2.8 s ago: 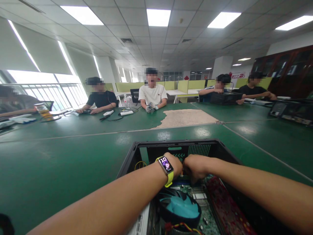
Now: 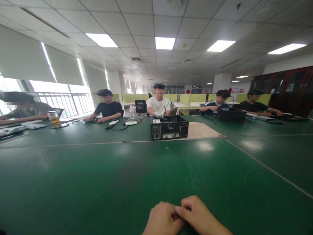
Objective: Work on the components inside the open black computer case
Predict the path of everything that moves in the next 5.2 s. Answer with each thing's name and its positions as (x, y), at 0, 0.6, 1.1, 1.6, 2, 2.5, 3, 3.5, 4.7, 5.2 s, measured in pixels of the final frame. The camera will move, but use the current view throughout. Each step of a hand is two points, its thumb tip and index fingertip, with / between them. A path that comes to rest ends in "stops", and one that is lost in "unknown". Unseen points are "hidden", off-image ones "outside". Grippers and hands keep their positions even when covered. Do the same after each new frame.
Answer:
left hand: (177, 220)/(174, 229) (178, 219)/(177, 226) (179, 217)/(176, 226) (179, 217)/(177, 226) (181, 217)/(178, 227) (182, 223)/(179, 230) (185, 213)/(179, 212) (181, 212)/(175, 213) (177, 223)/(175, 228) (179, 210)/(168, 216)
right hand: (176, 210)/(186, 221) (175, 208)/(186, 219) (175, 208)/(186, 219) (176, 208)/(186, 218) (177, 208)/(187, 218) (179, 211)/(188, 221) (185, 209)/(184, 212) (180, 204)/(183, 214) (182, 220)/(185, 221) unknown

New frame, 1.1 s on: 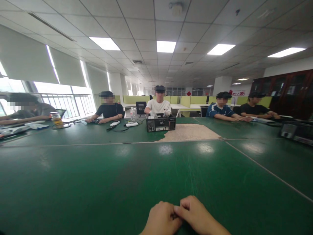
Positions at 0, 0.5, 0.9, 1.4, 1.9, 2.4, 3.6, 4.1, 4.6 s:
left hand: (178, 217)/(175, 226) (179, 217)/(176, 226) (180, 217)/(177, 227) (181, 223)/(178, 230) (184, 214)/(179, 213) (180, 213)/(175, 213) (176, 223)/(174, 228) (178, 210)/(167, 216) (170, 160)/(157, 169)
right hand: (175, 208)/(186, 220) (175, 208)/(185, 219) (176, 209)/(186, 218) (178, 212)/(187, 222) (184, 209)/(183, 213) (179, 205)/(182, 214) (181, 220)/(184, 222) unknown

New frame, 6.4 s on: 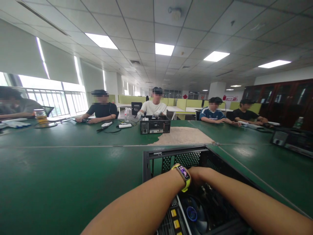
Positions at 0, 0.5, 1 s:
black computer case with blue-centered fan: (201, 196) (195, 195) (188, 174)
right hand: (195, 195)/(189, 186) (209, 205)/(203, 190) (189, 188)/(194, 170)

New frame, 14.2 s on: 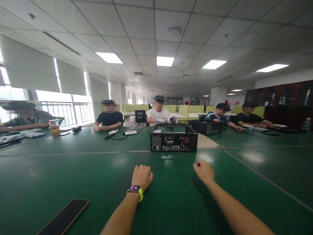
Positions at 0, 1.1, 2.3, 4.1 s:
left hand: (152, 172)/(150, 174) (157, 164)/(153, 171) (123, 161)/(124, 164) (186, 169)/(185, 183)
right hand: (196, 163)/(197, 167) (206, 165)/(211, 172) (228, 156)/(220, 155) (176, 216)/(162, 193)

